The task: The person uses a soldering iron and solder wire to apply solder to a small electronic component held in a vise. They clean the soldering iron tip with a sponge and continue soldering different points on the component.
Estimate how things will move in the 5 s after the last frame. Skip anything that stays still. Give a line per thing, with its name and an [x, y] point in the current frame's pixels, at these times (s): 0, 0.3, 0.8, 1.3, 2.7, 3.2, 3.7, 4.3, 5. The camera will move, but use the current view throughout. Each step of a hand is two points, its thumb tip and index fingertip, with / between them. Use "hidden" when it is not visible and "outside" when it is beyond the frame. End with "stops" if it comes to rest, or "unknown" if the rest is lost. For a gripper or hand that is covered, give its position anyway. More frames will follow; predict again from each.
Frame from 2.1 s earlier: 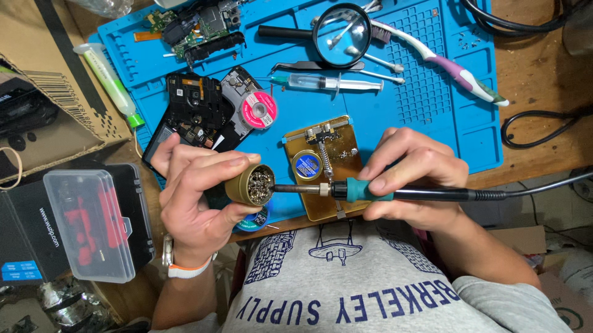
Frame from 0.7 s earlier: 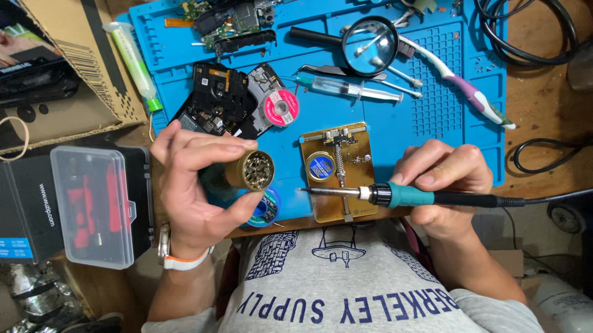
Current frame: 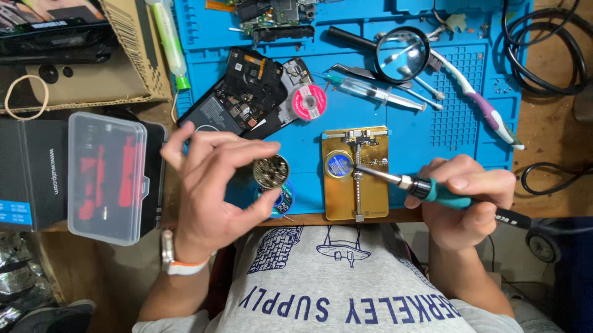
soldering iron with teal grip: [447, 197] [448, 187] [432, 183] [421, 201] [409, 192] [411, 192] [404, 206] [406, 203] [463, 208]
round brass tin of tip-cleaning wool: [270, 171] [307, 170] stops
worn blue-green sponge: [239, 181] [239, 181] [241, 181] [295, 144] [335, 139] [346, 137] [277, 107] [342, 140] [258, 159]
left hand: [283, 185]/[273, 152] [271, 186]/[267, 150] [226, 156]/[231, 175] [286, 141]/[290, 111] [294, 124]/[298, 104] [321, 158]/[325, 119] [256, 118]/[217, 92] [327, 146]/[298, 106] [253, 149]/[264, 138]
right hand: [488, 207]/[456, 185] [481, 204]/[452, 183] [455, 198]/[435, 180] [448, 223]/[434, 207] [424, 222]/[416, 205] [427, 223]/[418, 206] [401, 224]/[405, 223] [407, 221]/[408, 217] [470, 224]/[488, 217]

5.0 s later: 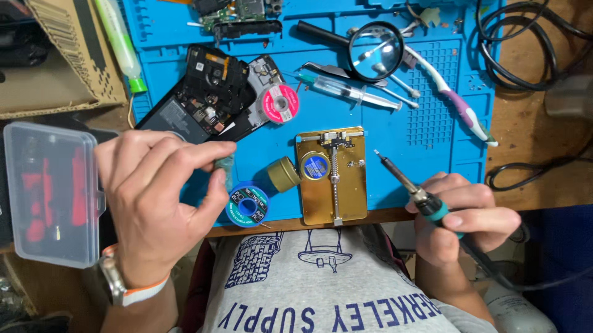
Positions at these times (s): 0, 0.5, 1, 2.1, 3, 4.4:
soldering iron with teal grip: [438, 214] [434, 204] [425, 201] [443, 205] [426, 207] [425, 208]
round brass tin of tip-cleaning wool: [282, 175] [286, 179] [270, 173] hidden hidden hidden
blue spool of solder wire: [247, 206] [247, 206] [246, 206] [282, 173] [308, 161] [311, 161]
left hand: [218, 161]/[229, 149] [291, 181]/[292, 163] [257, 183]/[253, 196] [315, 197]/[272, 145] [331, 179]/[304, 132] [333, 182]/[307, 133]
right hand: [445, 231]/[462, 222] [441, 219]/[457, 207] [432, 220]/[451, 204] [444, 220]/[465, 207] [432, 225]/[448, 209] [430, 222]/[449, 211]

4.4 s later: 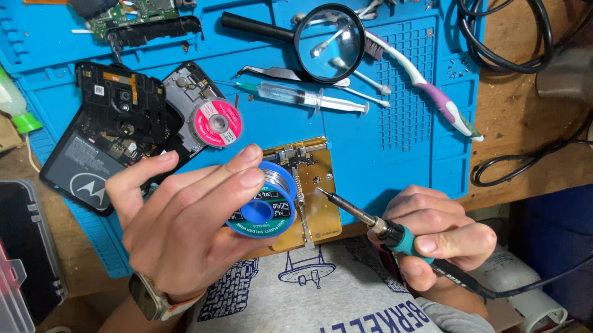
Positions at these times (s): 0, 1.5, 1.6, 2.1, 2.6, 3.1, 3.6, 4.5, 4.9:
soldering iron with teal grip: [404, 242] [383, 227] [381, 227] [374, 226] [376, 226] [374, 224] [380, 228] [388, 236] [388, 236]
blue spool of solder wire: [260, 203] [221, 195] [224, 194] [232, 190] [235, 190] [232, 187] [238, 186] [266, 186] [268, 185]
left hand: [287, 232]/[248, 172] [267, 227]/[205, 155] [269, 217]/[208, 159] [272, 217]/[218, 159] [270, 217]/[219, 155] [262, 210]/[220, 155] [266, 210]/[226, 153] [287, 204]/[265, 153] [285, 198]/[267, 152]
right hand: [410, 261]/[432, 246] [387, 243]/[402, 229] [384, 244]/[398, 229] [377, 244]/[392, 228] [380, 243]/[394, 229] [376, 241]/[391, 228] [382, 243]/[393, 227] [391, 254]/[410, 240] [393, 254]/[405, 238]

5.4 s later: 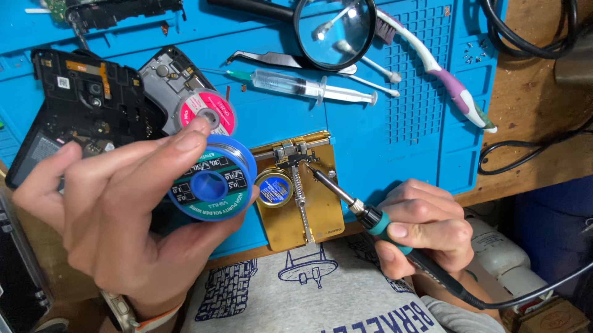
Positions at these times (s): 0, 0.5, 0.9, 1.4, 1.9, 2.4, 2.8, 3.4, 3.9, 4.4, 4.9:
soldering iron with teal grip: [381, 225] [374, 223] [373, 223] [376, 223] [374, 224] [390, 227] [393, 237] [392, 239] [392, 241] [385, 226] [379, 225]
blue spool of solder wire: [212, 181] [220, 184] [221, 184] [221, 185] [225, 186] [232, 186] [263, 187] [266, 188] [267, 189] [200, 185] [213, 187]
left hand: [255, 193]/[191, 141] [250, 202]/[201, 149] [259, 205]/[206, 143] [261, 202]/[207, 147] [258, 204]/[212, 149] [262, 211]/[218, 145] [283, 206]/[256, 149] [278, 213]/[261, 150] [278, 213]/[260, 153] [234, 188]/[174, 145] [252, 191]/[198, 143]
right hand: [383, 244]/[400, 229] [374, 240]/[391, 228] [375, 241]/[392, 227] [377, 241]/[395, 228] [375, 243]/[391, 229] [392, 245]/[407, 231] [397, 259]/[404, 239] [399, 262]/[408, 241] [399, 261]/[411, 245] [388, 247]/[402, 230] [383, 245]/[395, 229]

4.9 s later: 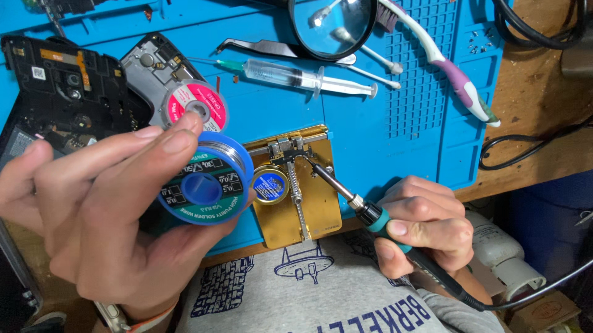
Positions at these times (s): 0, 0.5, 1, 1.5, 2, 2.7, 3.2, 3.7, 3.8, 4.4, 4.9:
soldering iron with teal grip: [379, 221] [374, 220] [371, 222] [386, 225] [391, 237] [389, 238] [390, 239] [385, 222] stops
blue spool of solder wire: [204, 182] [207, 181] [206, 182] [211, 184] [257, 185] [262, 184] [262, 184] [212, 184] stops
left hand: [246, 186]/[187, 136] [246, 192]/[189, 140] [246, 203]/[188, 138] [239, 204]/[196, 144] [275, 206]/[250, 148] [279, 205]/[257, 146] [282, 208]/[253, 146] [252, 206]/[193, 141] [253, 204]/[198, 141] [258, 211]/[201, 140] [255, 211]/[196, 140]
right hand: [382, 242]/[396, 226] [376, 241]/[394, 227] [374, 244]/[392, 228] [390, 244]/[403, 228] [398, 258]/[411, 240] [397, 258]/[409, 241] [400, 262]/[411, 242] [391, 242]/[407, 226] [389, 244]/[405, 227] stops

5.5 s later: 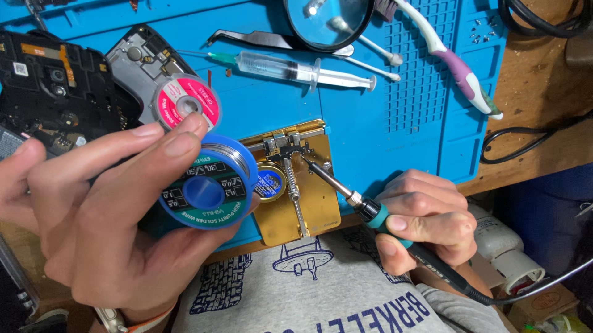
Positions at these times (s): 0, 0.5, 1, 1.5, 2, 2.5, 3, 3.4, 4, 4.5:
soldering iron with teal grip: [378, 217] [389, 226] [415, 234] [413, 217] [392, 212] [415, 222] [432, 227] [433, 200] [427, 208] [431, 201]
blue spool of solder wire: [208, 186] [196, 192] [117, 259] [107, 300] [49, 310] [56, 309] [63, 307] [68, 306] stops
pink spool of desoldering wick: [187, 105] [187, 105] [187, 105] [187, 105] [187, 105] [187, 105] [200, 121] [323, 308] [315, 261] [307, 256]
left hand: [247, 207]/[186, 136] [247, 200]/[176, 139] [174, 236]/[92, 222] [166, 271]/[100, 242] [113, 283]/[71, 252] [205, 170]/[142, 108] [185, 99]/[182, 134] [328, 310]/[324, 307] [312, 288]/[321, 272] [314, 269]/[330, 257]
right hand: [384, 238]/[400, 222] [397, 244]/[411, 228] [402, 247]/[442, 238] [406, 239]/[442, 217] [392, 233]/[408, 212] [429, 253]/[415, 233] [434, 276]/[410, 246] [359, 227]/[402, 235] [353, 237]/[397, 247] [357, 230]/[407, 242]

